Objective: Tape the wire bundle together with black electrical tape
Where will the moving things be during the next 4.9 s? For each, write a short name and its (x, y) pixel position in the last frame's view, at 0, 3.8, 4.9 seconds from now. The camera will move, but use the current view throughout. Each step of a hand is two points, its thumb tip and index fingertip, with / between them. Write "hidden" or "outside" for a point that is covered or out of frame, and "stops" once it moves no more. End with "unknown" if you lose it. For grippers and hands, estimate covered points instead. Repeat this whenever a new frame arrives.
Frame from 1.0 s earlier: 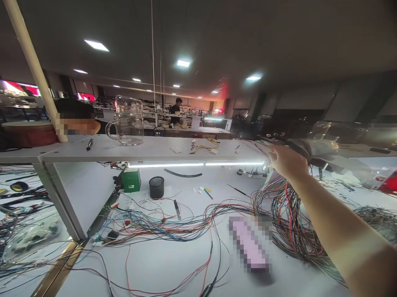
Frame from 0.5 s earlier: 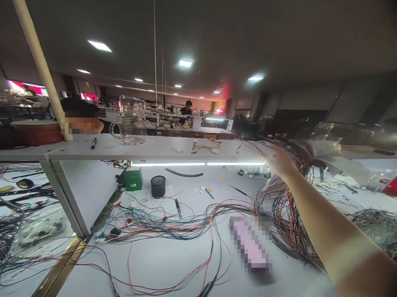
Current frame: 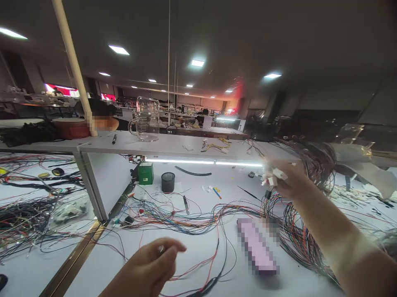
yellow and red wire bundle with white connector: (276, 176) outside outside
right hand: (263, 160)/(265, 167) outside outside

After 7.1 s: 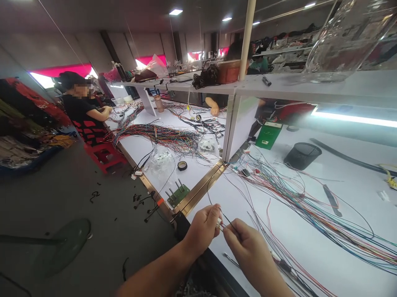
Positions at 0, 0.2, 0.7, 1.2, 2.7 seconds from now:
yellow and red wire bundle with white connector: (225, 230) (224, 232) (230, 248) (228, 246) (215, 233)
left hand: (217, 203)/(219, 220) (219, 204)/(221, 222) (208, 197)/(210, 216) (206, 198)/(211, 219) (216, 211)/(209, 230)
right hand: (226, 229)/(237, 243) (226, 229)/(235, 243) (244, 218)/(238, 207) (227, 232)/(229, 245) (217, 241)/(217, 245)

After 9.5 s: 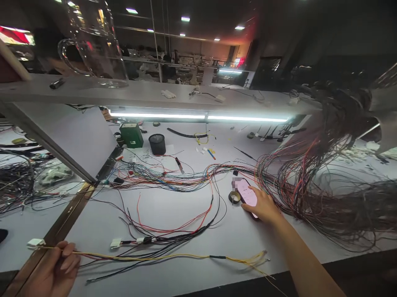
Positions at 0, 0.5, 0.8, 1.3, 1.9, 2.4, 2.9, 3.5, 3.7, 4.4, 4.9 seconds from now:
yellow and red wire bundle with white connector: hidden (149, 279) outside outside outside outside outside outside outside outside outside
black electrical tape roll: (234, 198) (227, 196) (142, 228) (86, 264) (92, 263) (91, 266) (92, 278) (78, 262) (83, 263) (50, 285) (70, 262)
smartphone: (247, 196) (236, 197) (236, 197) (236, 197) (236, 197) (236, 197) (236, 197) (236, 197) (236, 197) hidden hidden
right hand: (245, 203)/(249, 186) (229, 203)/(226, 201) (153, 233)/(153, 235) (98, 272)/(100, 266) (102, 266)/(108, 267) (98, 273)/(103, 268) (105, 248)/(112, 244) (98, 262)/(97, 248) (100, 256)/(100, 246) (69, 268)/(67, 270) (93, 249)/(92, 253)

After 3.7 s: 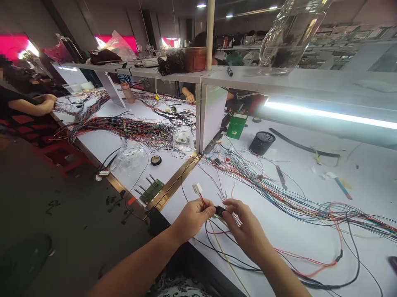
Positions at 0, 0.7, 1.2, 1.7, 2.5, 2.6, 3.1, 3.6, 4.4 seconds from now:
yellow and red wire bundle with white connector: (221, 248) (226, 243) (226, 247) (227, 249) (208, 233) (192, 216) (198, 216) (199, 225) (198, 223)
black electrical tape roll: (221, 211) (212, 212) (223, 206) (224, 202) (187, 211) (182, 224) (164, 205) (171, 221) (191, 211)
left hand: (217, 207)/(214, 212) (218, 204)/(220, 193) (219, 210)/(223, 196) (218, 208)/(224, 197) (189, 214)/(194, 197) (187, 213)/(195, 205) (162, 188)/(167, 192) (175, 201)/(176, 200) (178, 208)/(187, 210)
right hand: (224, 213)/(221, 204) (219, 209)/(218, 210) (225, 205)/(226, 208) (224, 201)/(223, 198) (195, 210)/(200, 215) (188, 213)/(195, 219) (226, 235)/(218, 228) (225, 227)/(218, 205) (192, 209)/(189, 211)

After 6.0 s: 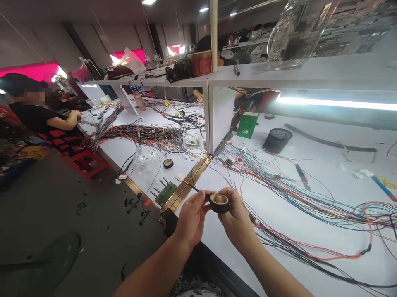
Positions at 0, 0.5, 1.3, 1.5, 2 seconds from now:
yellow and red wire bundle with white connector: (203, 194) (217, 208) (225, 215) (215, 204) (216, 200)
black electrical tape roll: (220, 202) (207, 214) (218, 219) (221, 223) (231, 202)
left hand: (201, 191)/(210, 191) (203, 192)/(213, 189) (199, 193)/(209, 191) (200, 186)/(206, 187) (214, 193)/(224, 192)
right hand: (217, 199)/(219, 196) (222, 206)/(217, 197) (230, 212)/(222, 199) (228, 224)/(214, 216) (231, 200)/(230, 196)

